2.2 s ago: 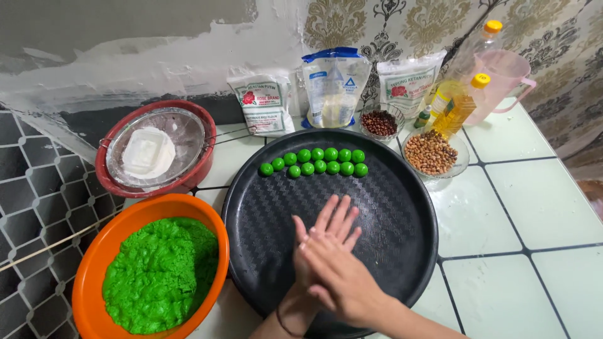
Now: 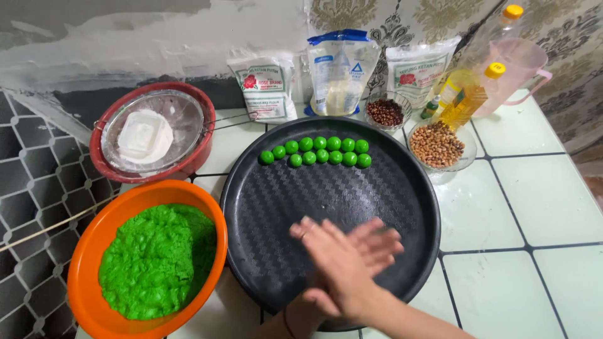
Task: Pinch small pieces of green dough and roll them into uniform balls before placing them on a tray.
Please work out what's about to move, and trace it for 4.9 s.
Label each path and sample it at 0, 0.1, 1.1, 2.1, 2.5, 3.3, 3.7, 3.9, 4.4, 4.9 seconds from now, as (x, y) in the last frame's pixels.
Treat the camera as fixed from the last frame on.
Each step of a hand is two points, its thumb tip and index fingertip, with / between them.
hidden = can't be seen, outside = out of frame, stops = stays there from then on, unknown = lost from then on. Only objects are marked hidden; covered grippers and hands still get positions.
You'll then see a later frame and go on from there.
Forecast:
green dough ball: hidden hidden (333, 259) (336, 252) (337, 247) (326, 268) (331, 269) (332, 260) (338, 266) (331, 254)
left hand: (333, 227)/(374, 220) (308, 214)/(356, 203) (307, 214)/(348, 201) (299, 212)/(345, 195) (297, 213)/(340, 195) (284, 215)/(335, 193) (288, 216)/(338, 193) (300, 213)/(345, 198) (300, 214)/(344, 196) (304, 213)/(341, 200)
right hand: (312, 293)/(304, 232) (306, 301)/(298, 249) (368, 237)/(358, 205) (337, 265)/(335, 243) (339, 270)/(342, 232) (335, 290)/(332, 252) (335, 289)/(334, 252) (343, 273)/(338, 254) (339, 276)/(334, 255) (345, 273)/(346, 232)

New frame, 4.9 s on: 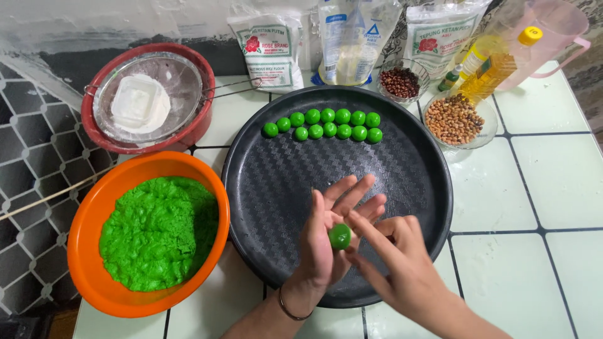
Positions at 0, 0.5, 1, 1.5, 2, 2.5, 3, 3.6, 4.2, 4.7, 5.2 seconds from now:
right hand: (355, 256)/(358, 215) (347, 264)/(340, 222) (354, 266)/(350, 239) (358, 260)/(345, 239) (361, 260)/(349, 237) (349, 265)/(342, 235) (357, 267)/(346, 241) (359, 274)/(350, 242) (359, 272)/(349, 241) (357, 269)/(346, 239) (353, 278)/(344, 240)

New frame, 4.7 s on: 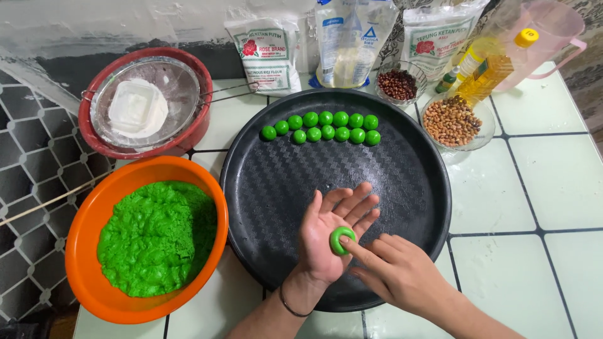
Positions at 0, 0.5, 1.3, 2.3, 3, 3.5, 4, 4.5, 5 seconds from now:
green dough ball: (343, 240) (341, 241) (328, 234) (334, 235) (335, 238) (338, 240) (339, 240) (335, 234) (338, 238)
left hand: (319, 193)/(349, 194) (316, 194)/(347, 194) (304, 192)/(329, 190) (311, 191)/(335, 183) (316, 192)/(341, 187) (318, 195)/(348, 191) (317, 195)/(346, 191) (310, 192)/(336, 190) (320, 197)/(342, 194)
right hand: (356, 272)/(345, 242) (352, 281)/(343, 243) (445, 136)/(443, 136) (375, 213)/(370, 214) (349, 243)/(334, 232) (347, 256)/(339, 243) (355, 253)/(345, 240) (355, 263)/(341, 239) (355, 264)/(341, 237)

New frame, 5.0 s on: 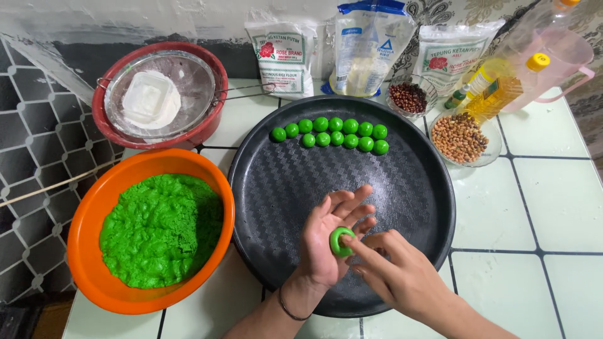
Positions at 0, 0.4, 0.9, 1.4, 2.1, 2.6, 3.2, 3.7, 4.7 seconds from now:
green dough ball: (343, 242) (344, 243) (348, 249) (346, 247) (347, 246) (347, 247) (348, 244) (350, 246) (357, 249)
left hand: (327, 200)/(349, 198) (333, 204)/(357, 199) (337, 207)/(364, 201) (335, 204)/(362, 201) (328, 201)/(355, 200) (326, 200)/(352, 199) (328, 199)/(355, 198) (341, 204)/(371, 207) (354, 205)/(388, 218)
right hand: (358, 269)/(346, 241) (362, 265)/(356, 232) (351, 260)/(350, 238) (360, 259)/(356, 237) (363, 257)/(363, 241) (366, 257)/(365, 243) (370, 253)/(367, 242) (359, 256)/(357, 242) (357, 256)/(353, 244)

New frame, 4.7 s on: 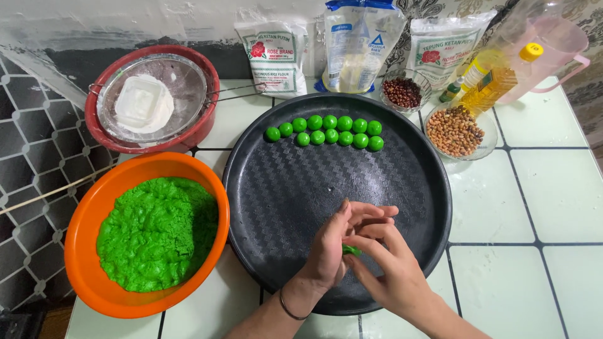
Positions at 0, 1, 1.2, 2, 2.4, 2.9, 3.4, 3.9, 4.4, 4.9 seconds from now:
left hand: (346, 205)/(381, 218) (331, 197)/(367, 210) (330, 197)/(365, 209) (322, 199)/(357, 208) (318, 198)/(351, 206) (313, 196)/(347, 203) (312, 195)/(347, 199) (306, 193)/(341, 194) (314, 195)/(352, 193) (328, 199)/(364, 194)
right hand: (351, 256)/(346, 244) (355, 258)/(354, 241) (358, 259)/(357, 243) (358, 257)/(358, 247) (362, 257)/(361, 245) (367, 256)/(366, 246) (374, 258)/(372, 244) (366, 271)/(367, 245) (360, 269)/(353, 245) (355, 266)/(344, 244)

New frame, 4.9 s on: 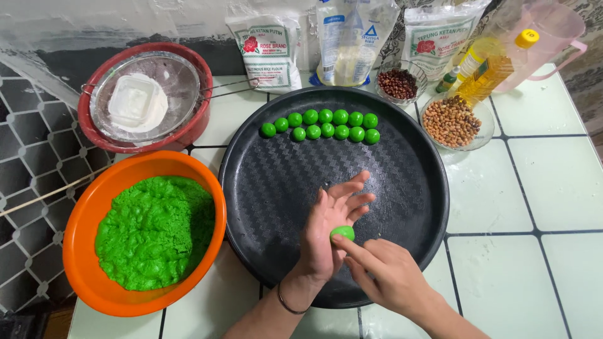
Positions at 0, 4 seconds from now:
left hand: (322, 192)/(359, 187) (334, 222)/(333, 199)
right hand: (352, 259)/(340, 238) (315, 273)/(296, 245)

